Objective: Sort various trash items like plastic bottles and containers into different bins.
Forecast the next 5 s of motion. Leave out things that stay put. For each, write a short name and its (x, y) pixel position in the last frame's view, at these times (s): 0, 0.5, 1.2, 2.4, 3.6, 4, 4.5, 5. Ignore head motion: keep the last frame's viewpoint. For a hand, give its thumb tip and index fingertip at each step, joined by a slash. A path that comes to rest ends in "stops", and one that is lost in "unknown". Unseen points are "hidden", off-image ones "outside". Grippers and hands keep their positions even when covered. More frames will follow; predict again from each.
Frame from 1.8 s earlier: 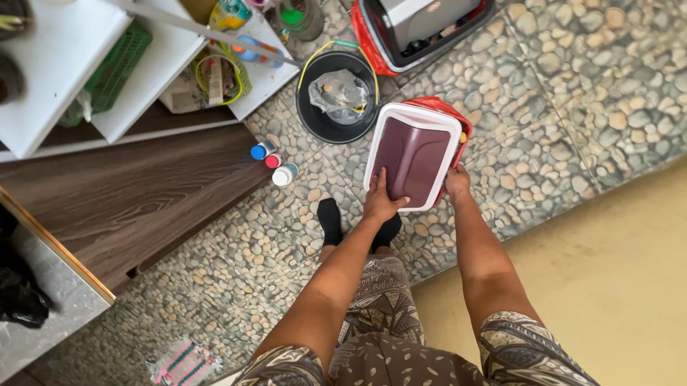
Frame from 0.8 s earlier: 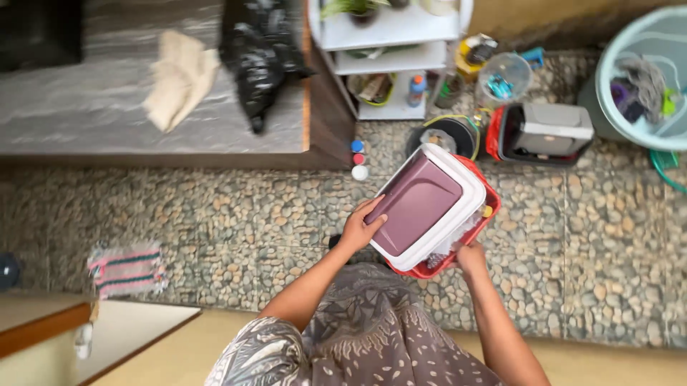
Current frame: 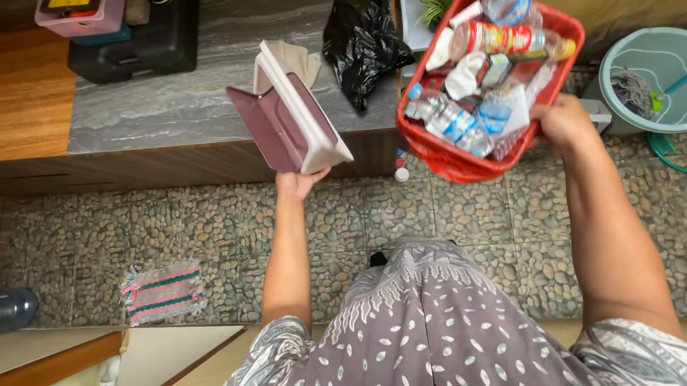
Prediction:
white and maroon swing lid: (292, 113) (289, 100) (255, 111) (241, 145) stops
maroon bin with red liner: (488, 86) (403, 56) (351, 45) (246, 158) stops
black bucket with yellow handle: (484, 146) (484, 146) (484, 146) (484, 146) (484, 146) (501, 146) (514, 157) (495, 144)
left hand: (286, 151)/(304, 144) (288, 137)/(305, 133) (279, 141)/(289, 130) (370, 163)/(370, 157) (470, 185)/(469, 182) (457, 202)/(456, 198) (451, 175)/(442, 173) (426, 156)/(418, 151)
right hand: (528, 112)/(522, 110) (446, 67)/(440, 70) (401, 63)/(409, 52) (436, 182)/(430, 175) (517, 193)/(515, 192) (497, 185)/(499, 187) (532, 187)/(537, 182) (546, 157)/(555, 151)

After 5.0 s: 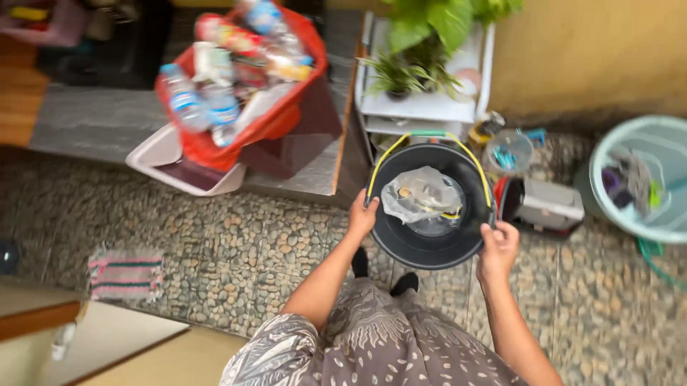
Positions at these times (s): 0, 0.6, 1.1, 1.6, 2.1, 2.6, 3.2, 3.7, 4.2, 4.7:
white and maroon swing lid: (185, 164) (185, 164) (185, 164) (185, 164) (219, 168) (217, 113) (203, 89) stops
maroon bin with red liner: (249, 88) (249, 88) (262, 82) (263, 73) (287, 89) (287, 89) (273, 87) (260, 106) (197, 204) (263, 233)
black bucket with yellow handle: (429, 206) (444, 128) (460, 132) (460, 130) (448, 120) (428, 148) (441, 154) (420, 145) (374, 142) (398, 171)
left hand: (378, 196)/(373, 188) (237, 141)/(215, 137) (231, 108)/(231, 108) (210, 90)/(211, 88) (215, 185)/(176, 210) (212, 155)/(186, 158) (212, 121)/(208, 118) (238, 155)/(245, 138) (188, 266)/(201, 242) (233, 277)/(248, 261)
right hand: (485, 227)/(496, 223) (471, 190)/(484, 182) (472, 199)/(484, 195) (478, 190)/(488, 195) (457, 175)/(466, 180) (447, 195)/(455, 199) (459, 205)/(466, 207) (446, 190)/(454, 188) (404, 177)/(412, 181) (425, 219)/(433, 217)

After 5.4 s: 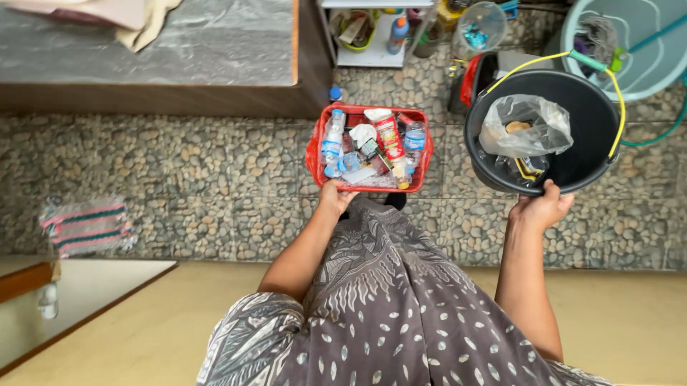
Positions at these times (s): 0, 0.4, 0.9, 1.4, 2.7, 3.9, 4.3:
maroon bin with red liner: (371, 148) (407, 135) (415, 128) (409, 133) (428, 109) stops
black bucket with yellow handle: (542, 131) (546, 146) (505, 145) (488, 147) (496, 131) (470, 132) (507, 157)
red-label bottle with yellow cap: (391, 145) (391, 145) (391, 145) (391, 145) (440, 143) (472, 160) (472, 160)
clear plastic bag of scraps: (525, 129) (525, 129) (525, 129) (525, 129) (525, 129) (467, 134) (443, 127)
left hand: (342, 182)/(346, 178) (383, 158)/(383, 157) (392, 143)/(392, 140) (385, 142)/(383, 143) (442, 119)/(443, 93) (460, 141)/(466, 129) (437, 121)/(437, 122)
right hand: (549, 181)/(560, 178) (551, 180)/(563, 174) (507, 176)/(513, 174) (492, 175)/(498, 175) (500, 166)/(505, 172) (482, 166)/(489, 164) (510, 186)/(519, 184)

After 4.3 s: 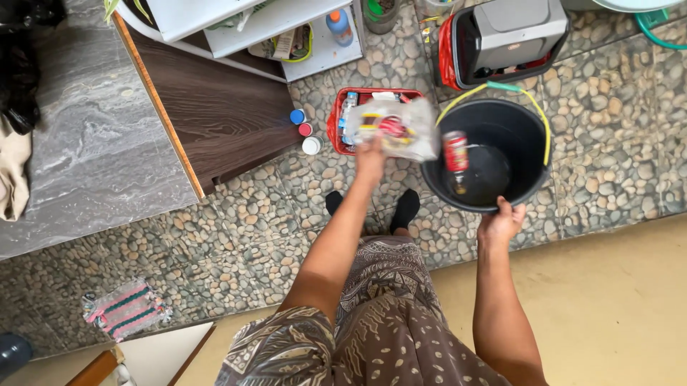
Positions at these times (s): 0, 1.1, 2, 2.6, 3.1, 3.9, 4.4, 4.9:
black bucket with yellow handle: (484, 154) (454, 140) (472, 142) (471, 145) (432, 146) (275, 169) (60, 206) (48, 194)
clear plastic bag of scraps: (394, 129) (361, 98) (366, 116) stops
blue-label clear water bottle: (406, 119) (406, 119) (408, 105) (107, 161) stops
left hand: (378, 133)/(381, 131) (370, 102)/(342, 89) (405, 119)/(402, 97) (400, 136)/(396, 135) (384, 168)/(379, 157) (252, 220)/(246, 213) (68, 275)/(63, 268) (154, 254)/(158, 232)
right hand: (499, 195)/(509, 190) (469, 183)/(478, 179) (481, 179)/(489, 177) (481, 183)/(486, 184) (472, 183)/(476, 184) (354, 191)/(354, 173) (166, 237)/(158, 193) (236, 210)/(224, 184)

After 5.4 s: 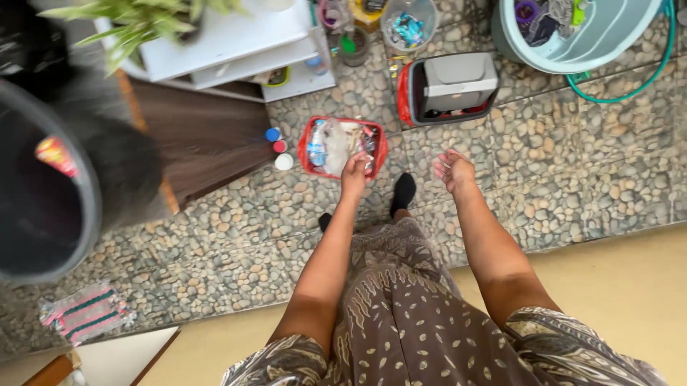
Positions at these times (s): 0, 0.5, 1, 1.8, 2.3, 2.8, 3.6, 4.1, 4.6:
grey and black swing lid: (455, 87) (455, 87) (458, 93) (392, 175) (267, 280) outside outside outside outside
left hand: (363, 158)/(366, 152) (436, 112)/(424, 107) (438, 102)/(419, 103) (365, 211)/(342, 199) (253, 326)/(229, 326) outside outside outside (8, 280)/outside
right hand: (450, 153)/(448, 148) (500, 95)/(500, 94) (494, 90)/(501, 89) (442, 166)/(442, 152) (299, 298)/(283, 274) outside (102, 349)/(78, 343) (154, 312)/(134, 299) (251, 293)/(242, 275)

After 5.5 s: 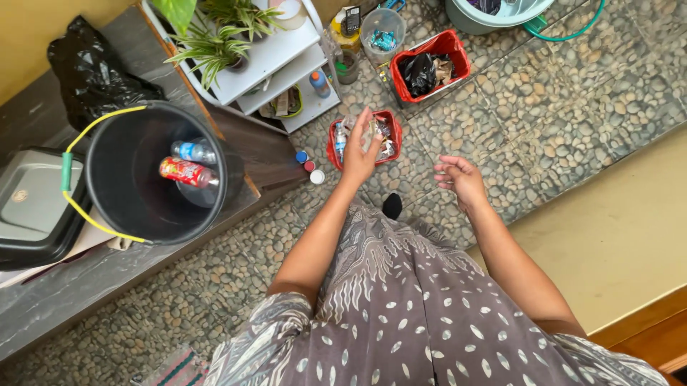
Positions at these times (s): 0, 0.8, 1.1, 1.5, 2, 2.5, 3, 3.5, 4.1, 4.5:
grey bin with red liner: (429, 68) (429, 68) (429, 68) (419, 75) (430, 113) (429, 112) (429, 119) (428, 123) stops
crumpled black plastic bag: (418, 73) (418, 73) (418, 73) (418, 73) (418, 73) (415, 104) (446, 95) (415, 107) (413, 108) (403, 103)
left hand: (380, 136)/(366, 109) (395, 114)/(391, 109) (404, 112)/(399, 113) (399, 103)/(389, 106) (403, 130)/(395, 125) (401, 129)/(396, 123) (400, 132)/(397, 126) (402, 134)/(391, 125) (405, 122)/(401, 107) (361, 121)/(332, 115)
right hand: (447, 167)/(441, 159) (438, 104)/(436, 102) (458, 88)/(456, 88) (453, 74)/(457, 68) (464, 119)/(465, 114) (418, 106)/(434, 93) (464, 98)/(464, 95) (419, 124)/(409, 116) (409, 123)/(407, 115) (404, 120)/(403, 112)

